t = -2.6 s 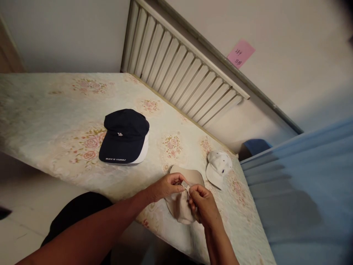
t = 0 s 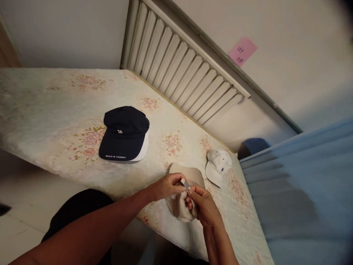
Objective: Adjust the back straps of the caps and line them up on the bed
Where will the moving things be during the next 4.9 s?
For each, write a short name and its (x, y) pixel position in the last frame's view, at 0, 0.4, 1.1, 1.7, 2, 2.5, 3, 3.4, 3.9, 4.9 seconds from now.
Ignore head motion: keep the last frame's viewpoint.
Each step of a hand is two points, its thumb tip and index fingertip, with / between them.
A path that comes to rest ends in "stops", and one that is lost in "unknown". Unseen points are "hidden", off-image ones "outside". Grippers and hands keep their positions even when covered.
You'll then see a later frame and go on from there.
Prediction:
left hand: (187, 189)/(187, 187) (184, 190)/(186, 182) (184, 186)/(179, 189) (180, 188)/(177, 192) (177, 190)/(177, 192) (179, 190)/(175, 191) (181, 190)/(176, 191) (180, 192)/(177, 192) (180, 194)/(176, 194) (175, 199)/(177, 195)
right hand: (188, 190)/(189, 196) (185, 190)/(186, 186) (184, 193)/(182, 190) (186, 198)/(185, 197) (187, 199)/(186, 197) (188, 202)/(187, 193) (192, 201)/(189, 196) (185, 194)/(184, 201) (183, 194)/(186, 199) (184, 200)/(178, 195)

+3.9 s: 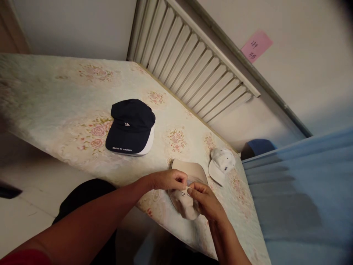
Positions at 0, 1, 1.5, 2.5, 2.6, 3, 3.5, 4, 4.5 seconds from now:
left hand: (185, 189)/(181, 189) (179, 193)/(182, 190) (184, 193)/(184, 191) (185, 191)/(184, 188) (185, 191)/(184, 188) (185, 190)/(185, 187) (185, 189)/(184, 187) (184, 192)/(182, 189) (186, 189)/(184, 186)
right hand: (188, 189)/(190, 195) (188, 196)/(182, 190) (189, 198)/(190, 197) (188, 190)/(191, 195) (188, 190)/(191, 195) (188, 190)/(191, 194) (190, 188)/(189, 193) (194, 191)/(190, 195) (201, 206)/(198, 204)

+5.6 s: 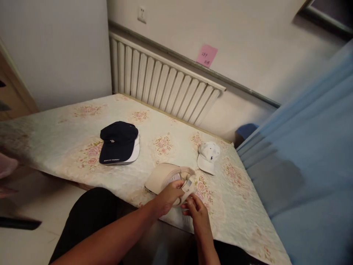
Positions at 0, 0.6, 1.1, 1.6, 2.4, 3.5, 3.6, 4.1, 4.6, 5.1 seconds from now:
beige baseball cap: (172, 182) (199, 180) (193, 172) (199, 188) (191, 186) (189, 191) stops
right hand: (189, 199)/(187, 193) (177, 209)/(174, 200) (209, 187)/(199, 173) (210, 175)/(204, 174) (188, 182)/(188, 181) (183, 191)/(182, 185) (183, 192)/(182, 186) (182, 193)/(183, 187) (182, 195)/(182, 188) (180, 197)/(181, 190)

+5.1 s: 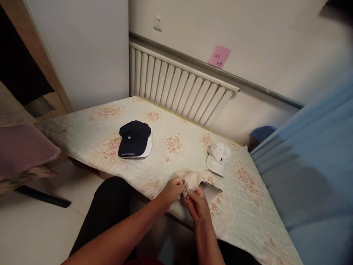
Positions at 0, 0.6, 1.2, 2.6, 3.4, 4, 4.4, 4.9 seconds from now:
left hand: (185, 189)/(183, 189) (185, 188)/(182, 187) (183, 187)/(183, 189) (186, 185)/(181, 190) (184, 186)/(181, 187) (184, 185)/(180, 185) (181, 185)/(180, 187) (176, 182)/(177, 179)
right hand: (188, 190)/(189, 184) (187, 191)/(188, 186) (187, 191)/(188, 186) (187, 191)/(189, 186) (185, 191)/(188, 185) (191, 188)/(188, 193) (185, 188)/(186, 194) (185, 188)/(185, 188)

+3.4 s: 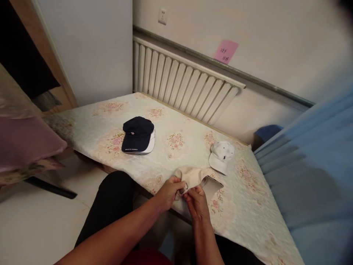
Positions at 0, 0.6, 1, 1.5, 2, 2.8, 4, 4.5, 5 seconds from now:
beige baseball cap: (196, 182) (197, 181) (197, 181) (196, 181) (192, 181) (192, 180) (190, 179) (189, 177) (199, 174)
left hand: (187, 182)/(183, 183) (187, 181)/(182, 181) (183, 181)/(182, 183) (178, 178)/(179, 175) (175, 178)/(174, 177) (182, 186)/(180, 186) (170, 193)/(169, 177) (168, 179)/(171, 173) (183, 171)/(188, 158)
right hand: (187, 187)/(190, 181) (193, 185)/(190, 189) (187, 184)/(188, 190) (187, 184)/(187, 184) (188, 183)/(187, 184) (185, 183)/(186, 186) (186, 177)/(187, 179) (194, 170)/(196, 172) (222, 175)/(224, 173)

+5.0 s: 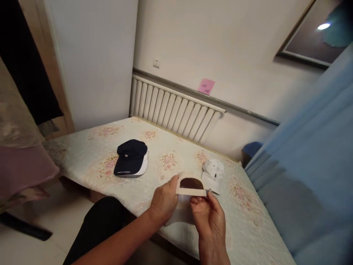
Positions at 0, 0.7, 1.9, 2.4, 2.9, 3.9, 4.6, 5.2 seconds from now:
beige baseball cap: (188, 193) (194, 203) (214, 202) (209, 203) (206, 206) (204, 203) (203, 205) (196, 205)
left hand: (173, 191)/(178, 177) (178, 195)/(182, 185) (198, 199)/(198, 189) (186, 199)/(189, 190) (184, 202)/(187, 189) (178, 211)/(180, 195) (182, 211)/(185, 198) (172, 214)/(181, 206)
right hand: (207, 191)/(208, 189) (217, 196)/(213, 189) (205, 195)/(201, 191) (217, 197)/(212, 192) (216, 197)/(214, 192) (210, 201)/(207, 197) (194, 202)/(187, 205) (211, 201)/(205, 195)

